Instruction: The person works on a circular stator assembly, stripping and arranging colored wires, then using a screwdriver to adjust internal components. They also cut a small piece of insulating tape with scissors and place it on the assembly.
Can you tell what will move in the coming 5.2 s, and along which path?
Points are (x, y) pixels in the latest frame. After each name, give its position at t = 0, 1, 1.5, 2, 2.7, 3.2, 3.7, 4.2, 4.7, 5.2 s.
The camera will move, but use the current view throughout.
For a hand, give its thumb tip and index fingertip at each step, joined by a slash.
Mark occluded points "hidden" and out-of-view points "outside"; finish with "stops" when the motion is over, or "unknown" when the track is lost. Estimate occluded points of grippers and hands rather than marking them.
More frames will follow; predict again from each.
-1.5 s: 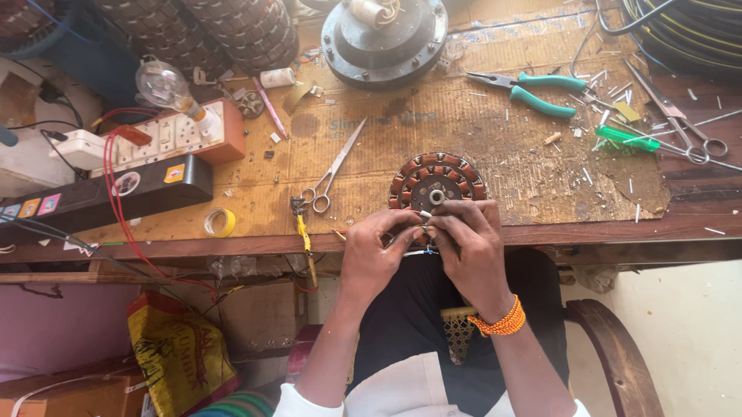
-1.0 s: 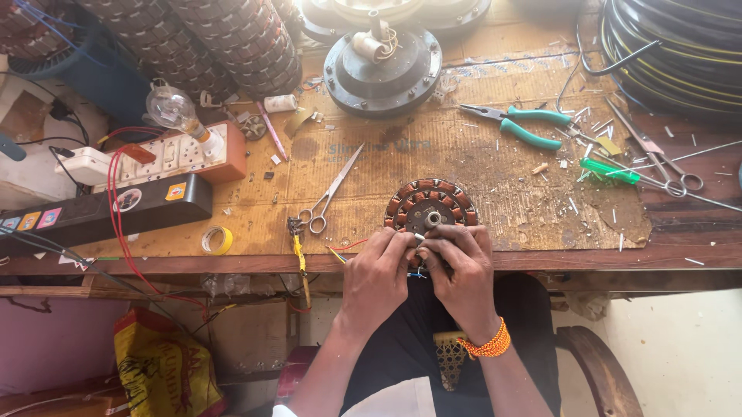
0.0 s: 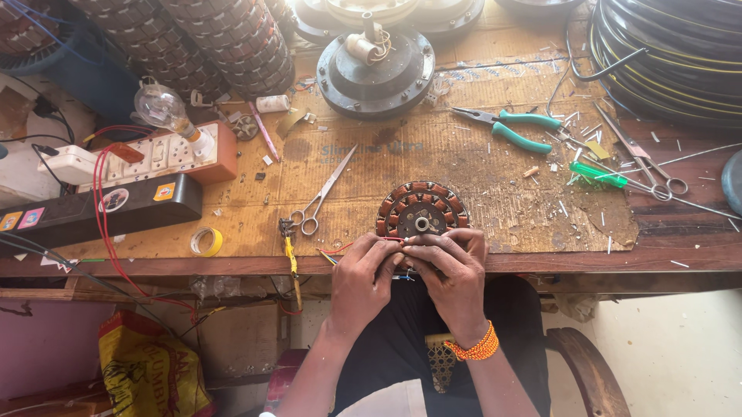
left hand: (399, 253)/(397, 244) (390, 272)/(387, 263) (396, 273)/(392, 256) (396, 271)/(391, 258) (400, 272)/(393, 258) (399, 273)/(395, 262) (397, 272)/(396, 266) (397, 271)/(389, 262) stops
right hand: (409, 257)/(409, 245) (409, 261)/(412, 255) (410, 259)/(414, 253) (408, 261)/(414, 254) (409, 263)/(415, 257) (410, 265)/(414, 259) (408, 266)/(413, 258) (408, 268)/(412, 262) (409, 266)/(412, 259) (409, 262)/(411, 255)

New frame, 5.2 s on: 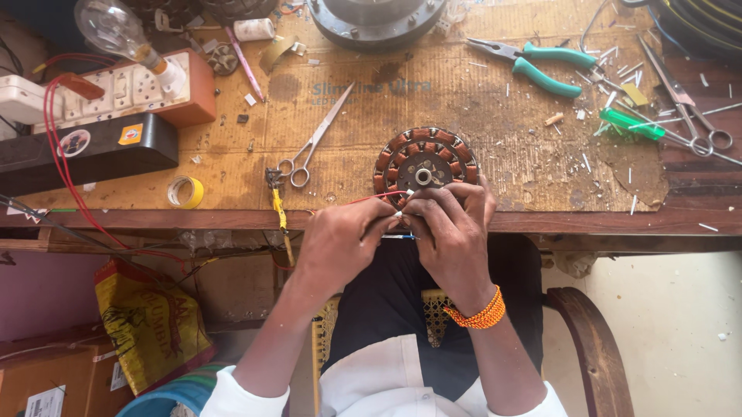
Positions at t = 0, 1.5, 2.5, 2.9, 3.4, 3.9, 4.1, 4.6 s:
left hand: (396, 220)/(390, 213) (401, 223)/(394, 205) (388, 234)/(390, 222) (392, 232)/(388, 222) (386, 232)/(380, 223) (385, 239)/(388, 226) stops
right hand: (406, 215)/(409, 207) (422, 234)/(423, 220) (422, 230)/(422, 218) (401, 227)/(403, 217) (410, 235)/(411, 221) stops

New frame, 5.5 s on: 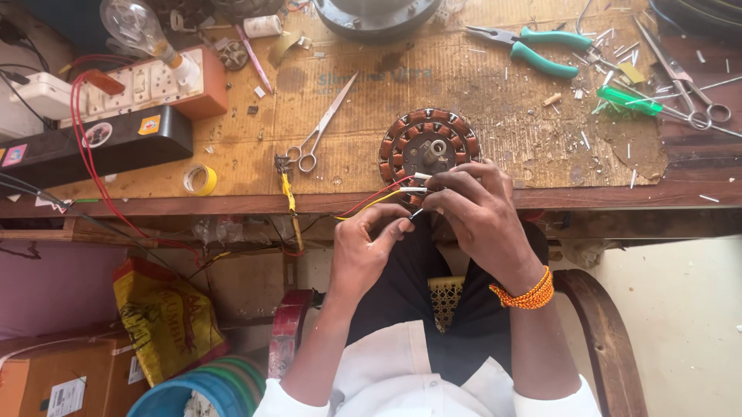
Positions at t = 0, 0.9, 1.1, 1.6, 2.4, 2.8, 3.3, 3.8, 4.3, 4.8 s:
left hand: (402, 223)/(406, 215) (405, 211)/(407, 207) (407, 211)/(409, 206) (402, 210)/(404, 199) (398, 215)/(409, 195) (398, 211)/(402, 201) (404, 208)/(405, 194) (400, 212)/(408, 193) (402, 211)/(402, 200) (397, 205)/(396, 195)
right hand: (440, 210)/(430, 204) (414, 211)/(417, 201) (418, 213)/(418, 203) (414, 223)/(419, 207) (417, 214)/(421, 205) (419, 214)/(421, 207) (415, 208)/(419, 199) (412, 209)/(418, 200) (410, 210)/(415, 193) (413, 206)/(417, 190)

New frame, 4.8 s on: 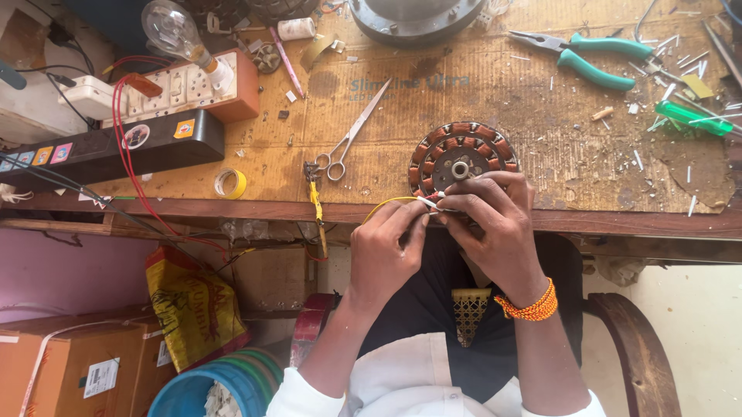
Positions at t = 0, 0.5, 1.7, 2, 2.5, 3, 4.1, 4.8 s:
left hand: (423, 216)/(423, 207) (429, 223)/(430, 212) (417, 253)/(403, 213) (398, 253)/(393, 243) (406, 236)/(410, 215) (422, 239)/(417, 232) (426, 228)/(428, 216) (402, 237)/(399, 236)
right hand: (441, 219)/(446, 203) (450, 227)/(457, 206) (442, 223)/(444, 215) (438, 227)/(443, 220) stops

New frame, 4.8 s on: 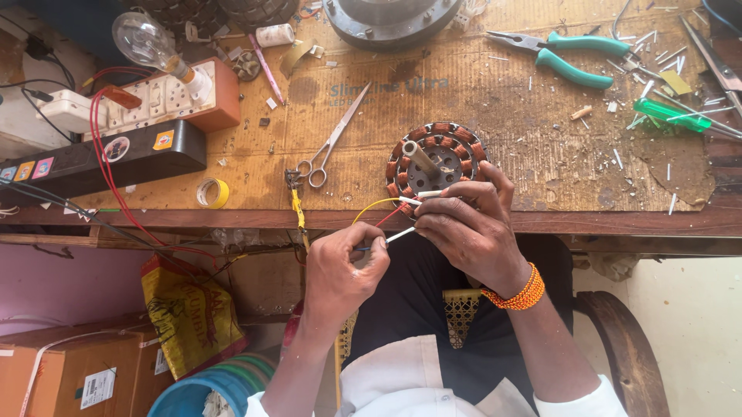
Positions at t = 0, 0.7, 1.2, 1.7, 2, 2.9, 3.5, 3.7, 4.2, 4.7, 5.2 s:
green-handled screwdriver: (685, 119) (685, 119) (685, 119) (685, 119) (685, 119) (710, 98) (628, 270) (559, 280) (541, 293) (526, 278) (523, 272)
left hand: (382, 241)/(380, 240) (414, 239)/(399, 212) (431, 231)/(431, 216) (457, 227)/(455, 214) (460, 223)/(449, 213) (451, 222)/(441, 214) (461, 220)/(454, 211) stops
right hand: (414, 234)/(418, 224) (442, 220)/(446, 203) (449, 211)/(452, 196) (467, 202)/(465, 192) (483, 195)/(476, 189) (722, 116)/(729, 79) (579, 259)/(579, 236) (514, 274)/(516, 246) (493, 265)/(504, 254) (484, 260)/(502, 250) (485, 240)/(503, 239)

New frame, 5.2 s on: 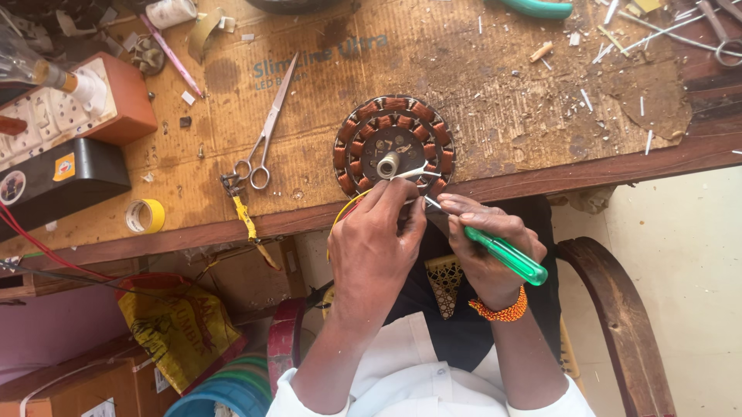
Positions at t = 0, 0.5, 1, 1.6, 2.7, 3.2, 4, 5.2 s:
circular stator with copper coils and colored wires: (394, 152) (392, 153) (393, 152) (404, 147) (389, 164) (392, 143) (373, 135) (360, 152)
green-handled screwdriver: (493, 244) (489, 247) (501, 241) (487, 251) (478, 216) (426, 81) stops
left hand: (421, 202)/(411, 196) (421, 199)/(409, 197) (426, 195)/(410, 201) (416, 236)/(400, 204) (413, 158)/(403, 140) (377, 84)/(383, 116) (333, 48)/(362, 90) (368, 196)/(359, 185)
right hand: (449, 215)/(467, 212) (449, 215)/(466, 213) (458, 215)/(475, 215) (444, 214)/(462, 216) (439, 201)/(448, 191) (494, 97)/(515, 74) (408, 160)/(406, 131) (397, 192)/(404, 172)

